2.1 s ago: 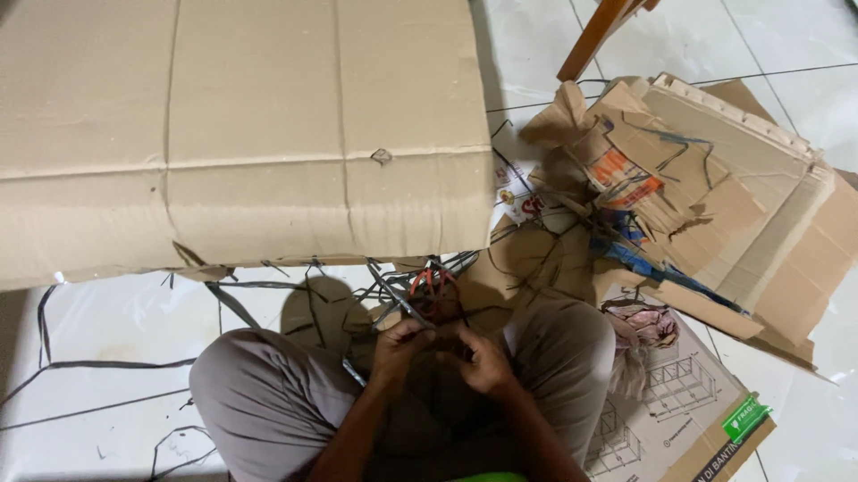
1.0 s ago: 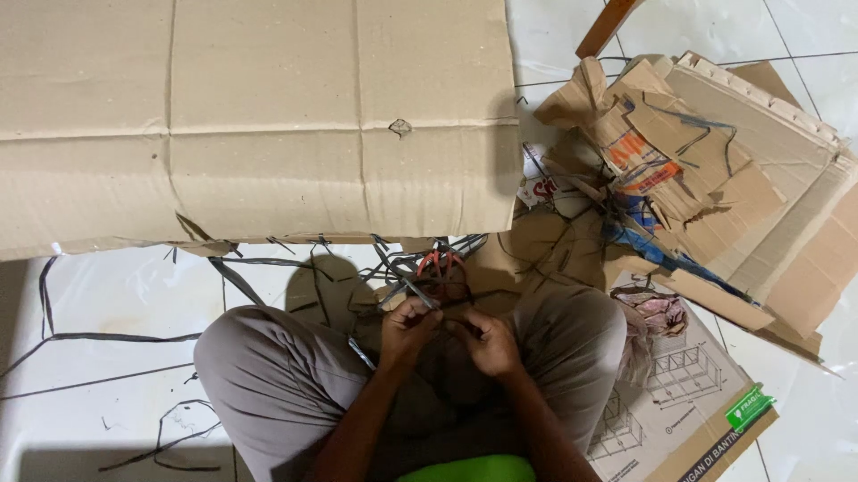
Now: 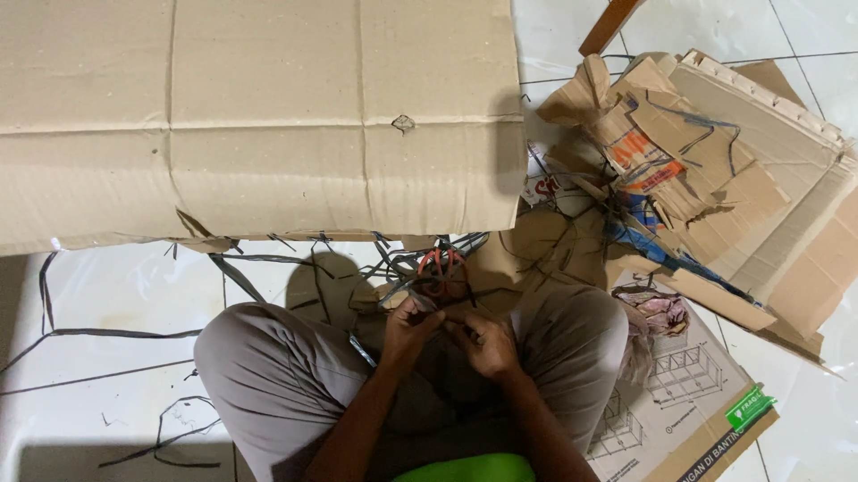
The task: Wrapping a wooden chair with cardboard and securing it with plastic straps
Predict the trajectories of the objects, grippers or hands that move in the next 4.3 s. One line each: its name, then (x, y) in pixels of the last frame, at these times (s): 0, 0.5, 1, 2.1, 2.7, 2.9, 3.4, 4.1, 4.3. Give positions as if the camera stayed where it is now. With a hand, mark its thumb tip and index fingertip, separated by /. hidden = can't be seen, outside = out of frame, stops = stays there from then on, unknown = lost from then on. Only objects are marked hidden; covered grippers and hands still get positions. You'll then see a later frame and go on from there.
dark grey plastic strap: (432, 307) (444, 301) (445, 302) (441, 301) (461, 302) (460, 302) (445, 306) stops
right hand: (452, 325)/(454, 325) (455, 321)/(451, 319) (450, 322)/(453, 319) (456, 313)/(452, 313) (469, 311)/(463, 316) (469, 311)/(462, 315) (460, 313)/(456, 320) (455, 322)/(453, 318) (456, 324)/(458, 321)

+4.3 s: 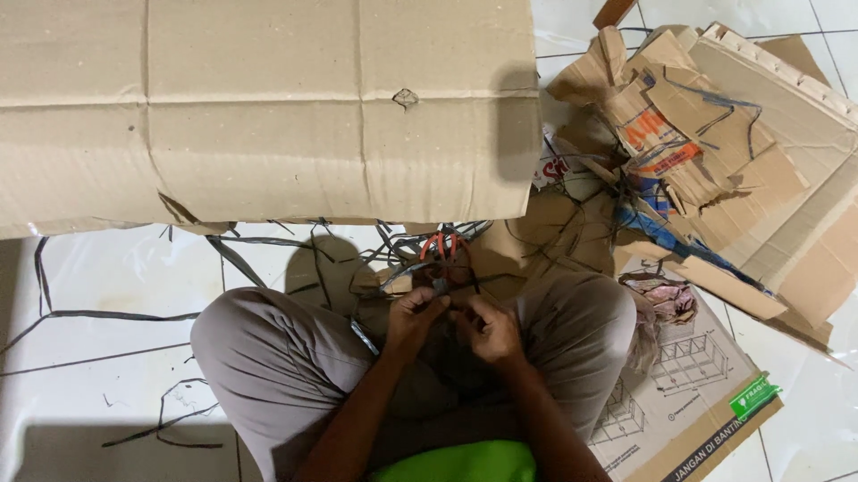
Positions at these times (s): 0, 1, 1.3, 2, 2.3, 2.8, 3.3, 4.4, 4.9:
dark grey plastic strap: (441, 291) (454, 287) (468, 276) (489, 246) (488, 233) (518, 291) (470, 265) (454, 292) (483, 301)
left hand: (449, 301)/(444, 303) (454, 301)/(448, 302) (457, 284)/(459, 276) (478, 250)/(471, 252) (472, 241)/(465, 237) (343, 239)/(341, 240) (356, 266)/(370, 286) (372, 248)/(386, 245) (456, 311)/(447, 294)
right hand: (456, 313)/(459, 310) (469, 305)/(471, 294) (476, 301)/(478, 278) (500, 260)/(508, 262) (496, 251)/(495, 239) (683, 204)/(667, 196) (560, 279)/(572, 238) (510, 275)/(508, 263) (574, 225)/(565, 212)

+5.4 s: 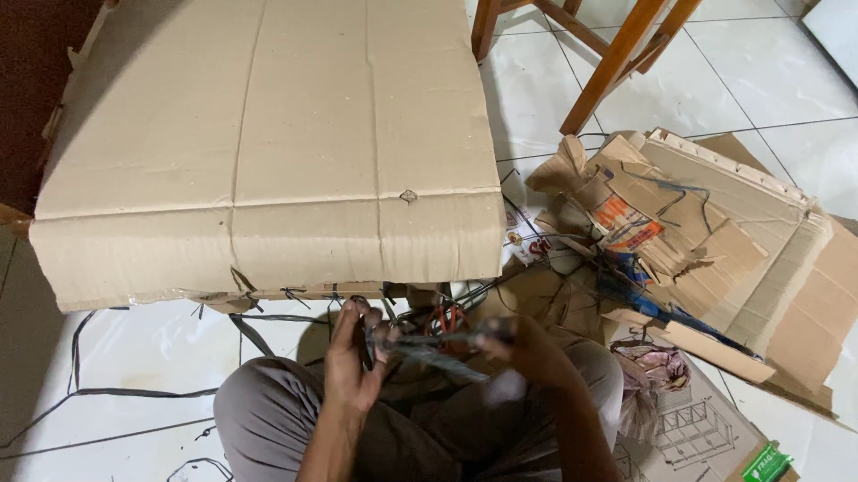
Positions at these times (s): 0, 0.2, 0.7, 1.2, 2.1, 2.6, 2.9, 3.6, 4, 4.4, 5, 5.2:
dark grey plastic strap: (429, 345) (448, 323) (435, 319) (462, 324) (447, 359) (441, 347) (448, 342) (453, 325) (463, 342) (453, 320) (445, 324) (440, 324)
left hand: (349, 307)/(359, 308) (378, 325)/(386, 327) (335, 306)/(343, 297) (420, 347)/(410, 324) (314, 310)/(319, 314) (401, 316)/(402, 293) (408, 318)/(415, 296) (431, 328)/(447, 320) (421, 352)/(411, 336) (432, 344)/(421, 339) (430, 355)/(437, 330) (432, 371)/(445, 347)
right hand: (493, 343)/(499, 345) (542, 294)/(548, 289) (522, 319)/(525, 296) (496, 323)/(488, 288) (552, 325)/(561, 312) (482, 313)/(497, 278) (524, 282)/(574, 257) (473, 334)/(456, 303) (533, 300)/(501, 298) (450, 346)/(439, 331) (478, 336)/(450, 334) (481, 314)/(459, 291)

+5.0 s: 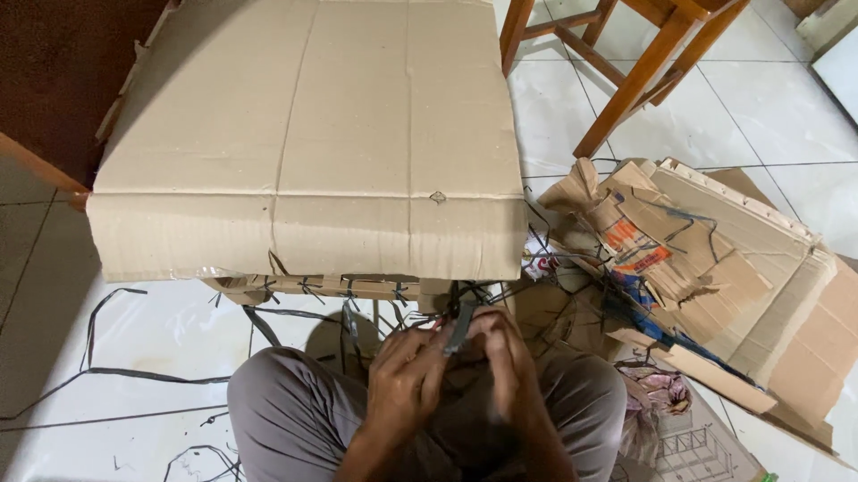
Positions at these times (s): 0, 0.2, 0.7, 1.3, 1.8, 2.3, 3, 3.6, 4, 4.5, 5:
dark grey plastic strap: (460, 325) (455, 325) (465, 327) (484, 186) (426, 170) (436, 174) (391, 192) (385, 234) (387, 228) (391, 211) (393, 202)
large creased cardboard sheet: (318, 127) (318, 127) (318, 127) (318, 127) (323, 114) (329, 111) (302, 119) (317, 134) (309, 135) stops
left hand: (443, 354)/(452, 330) (444, 371)/(458, 348) (465, 409)/(475, 384) (434, 270)/(427, 197) (403, 234)/(418, 177) (424, 224)/(426, 185) (368, 236)/(369, 207) (396, 268)/(385, 210) (403, 266)/(408, 239) (397, 272)/(404, 249) (402, 268)/(402, 256)
right hand: (491, 337)/(464, 335) (496, 317)/(475, 295) (467, 332)/(451, 337) (443, 247)/(460, 197) (437, 229)/(447, 193) (447, 224)/(454, 199) (437, 211)/(429, 212) (401, 212)/(402, 210) (392, 218)/(391, 210) (398, 176)/(396, 173) (387, 117)/(395, 118)

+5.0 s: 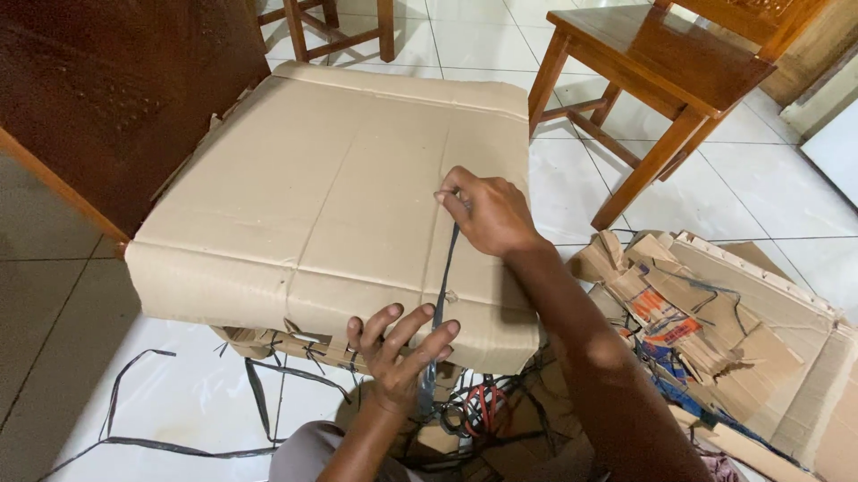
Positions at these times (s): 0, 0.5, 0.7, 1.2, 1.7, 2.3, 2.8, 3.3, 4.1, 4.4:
dark grey plastic strap: (445, 274) (443, 283) (445, 282) (447, 257) (487, 161) (490, 118) (479, 124) (494, 96) (491, 88) (493, 89)
left hand: (454, 340)/(455, 329) (455, 347)/(454, 331) (453, 339)/(457, 328) (446, 329)/(447, 316) (474, 186)/(466, 206) (483, 135)/(469, 123) (473, 140)/(471, 140) (502, 99)/(491, 116) (484, 91)/(489, 91) (486, 93)/(490, 87)
right hand: (443, 198)/(449, 199) (438, 200)/(451, 203) (438, 197)/(456, 206) (435, 179)/(455, 184) (482, 154)/(476, 164) (486, 86)/(488, 85) (465, 77)/(476, 92) (462, 83)/(474, 99) (489, 75)/(484, 86) (504, 80)/(494, 87)

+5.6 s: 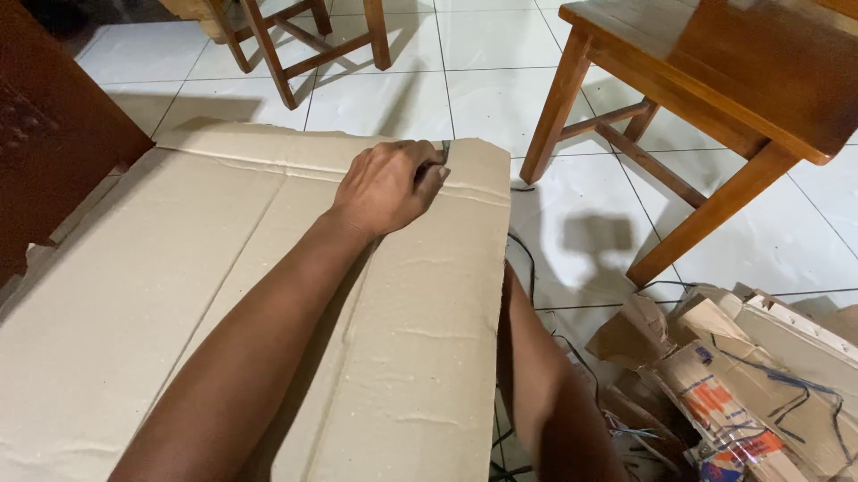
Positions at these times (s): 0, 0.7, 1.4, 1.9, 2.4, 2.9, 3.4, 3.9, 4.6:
dark grey plastic strap: (444, 151) (433, 151) (428, 167) (398, 187) (346, 223) (354, 258) (311, 416) (314, 443) (313, 472)
left hand: (432, 173)/(435, 168) (442, 172)/(412, 190) (423, 194)/(416, 192) (379, 193)/(386, 179) (363, 194)/(379, 210) (365, 244)/(390, 275) outside/(321, 454) outside/(299, 479) outside
right hand: outside (377, 317)/(384, 298) unknown

